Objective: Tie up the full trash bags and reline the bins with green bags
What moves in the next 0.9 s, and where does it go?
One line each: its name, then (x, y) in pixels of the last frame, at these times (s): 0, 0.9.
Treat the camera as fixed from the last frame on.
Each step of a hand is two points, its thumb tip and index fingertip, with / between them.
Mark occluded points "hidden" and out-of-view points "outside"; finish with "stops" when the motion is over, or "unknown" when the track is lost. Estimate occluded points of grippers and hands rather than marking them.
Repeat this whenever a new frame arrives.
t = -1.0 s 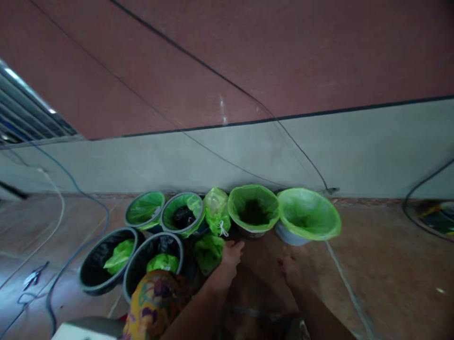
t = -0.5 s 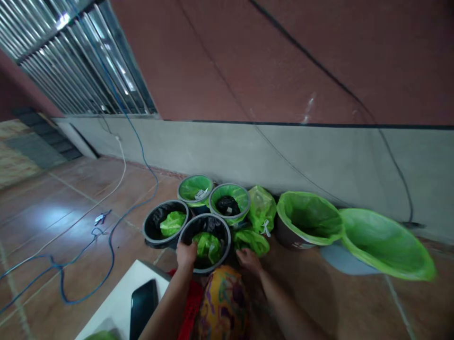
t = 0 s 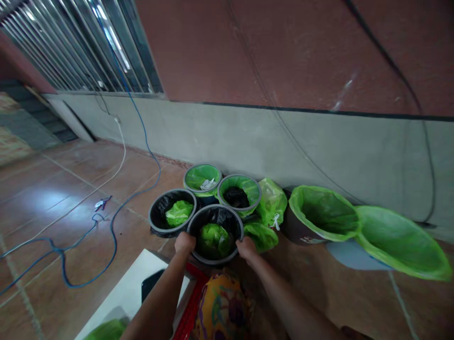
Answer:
dark blue trash bin: (215, 238) (328, 291)
gray bin rim ring: (215, 234) (334, 284)
black drawstring trash bag: (215, 233) (334, 283)
left hand: (191, 241)/(190, 240) (273, 264)/(273, 258)
right hand: (238, 241)/(237, 245) (374, 327)/(375, 336)

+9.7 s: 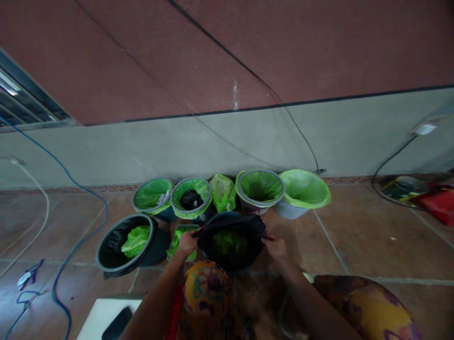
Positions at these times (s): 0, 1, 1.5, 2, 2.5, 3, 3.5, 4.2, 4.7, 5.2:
right hand: (261, 238)/(262, 239) (262, 242)/(260, 247) (252, 225)/(251, 229) (243, 217)/(242, 221) (227, 229)/(228, 231) (237, 209)/(236, 215) (256, 238)/(256, 243) (237, 217)/(241, 223) (242, 228)/(243, 235) (239, 226)/(234, 230)

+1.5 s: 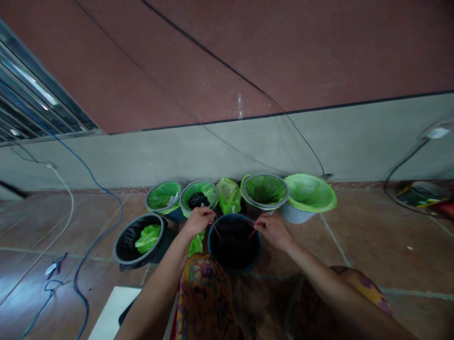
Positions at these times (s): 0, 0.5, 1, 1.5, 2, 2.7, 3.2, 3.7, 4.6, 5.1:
left hand: (216, 215)/(215, 219) (232, 210)/(230, 218) (242, 205)/(243, 209) (237, 225)/(241, 227) (235, 217)/(237, 220) (247, 229)/(249, 234) (241, 225)/(244, 226) (238, 224)/(241, 225) (238, 221)/(238, 223) (236, 223)/(235, 227)
right hand: (255, 225)/(254, 229) (246, 217)/(245, 221) (232, 228)/(232, 230) (241, 210)/(240, 215) (259, 238)/(259, 243) (240, 217)/(245, 223) (246, 228)/(246, 234) (243, 226)/(238, 230) (244, 220)/(243, 222) (247, 219)/(247, 221)

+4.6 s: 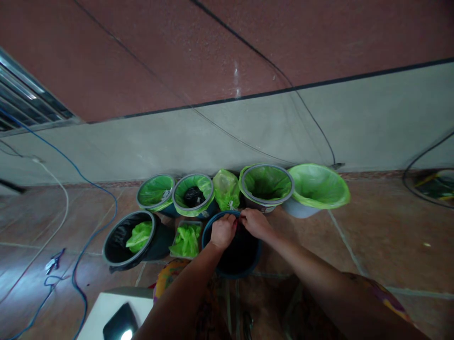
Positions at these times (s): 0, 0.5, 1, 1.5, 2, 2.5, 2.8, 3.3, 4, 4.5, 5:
right hand: (241, 220)/(240, 222) (245, 219)/(245, 221) (245, 221)/(244, 222) (240, 218)/(235, 222) (237, 228)/(237, 221) (237, 225)/(237, 227) (236, 225)/(230, 212) (234, 227)/(233, 220) (234, 226)/(230, 226) stops

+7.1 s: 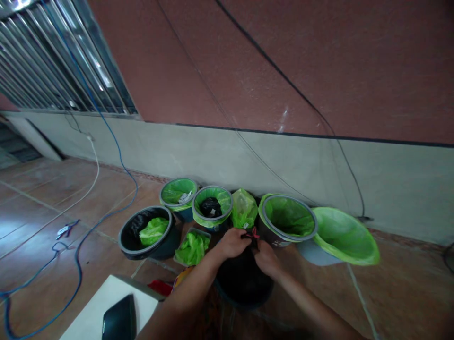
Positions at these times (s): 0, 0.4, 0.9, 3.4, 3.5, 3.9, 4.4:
black drawstring trash bag: (243, 270) (248, 211) (247, 205) stops
empty green bin liner: (192, 248) (192, 248) (192, 248) (210, 240) (212, 232) (231, 227) (245, 247)
left hand: (249, 241)/(250, 247) (233, 212)/(223, 196) (221, 218)/(221, 226) (179, 236)/(198, 235) (176, 234)/(196, 234) (211, 225)/(212, 226) (207, 222)/(205, 225)
right hand: (251, 247)/(242, 244) (257, 187)/(252, 186) (246, 205)/(252, 193) unknown

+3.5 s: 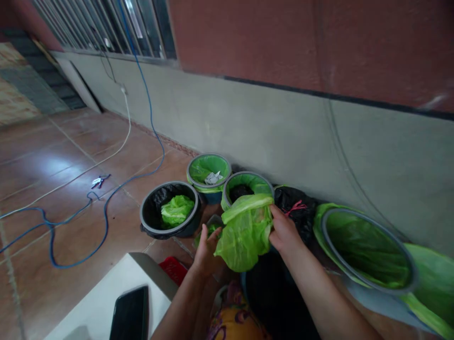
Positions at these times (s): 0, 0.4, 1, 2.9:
empty green bin liner: (245, 231) (287, 243) (308, 283) (288, 303)
left hand: (205, 227)/(226, 229) (275, 247)/(266, 240) (274, 244)/(261, 240) (324, 261)/(344, 282)
right hand: (273, 203)/(267, 206) (353, 227)/(330, 229) outside unknown

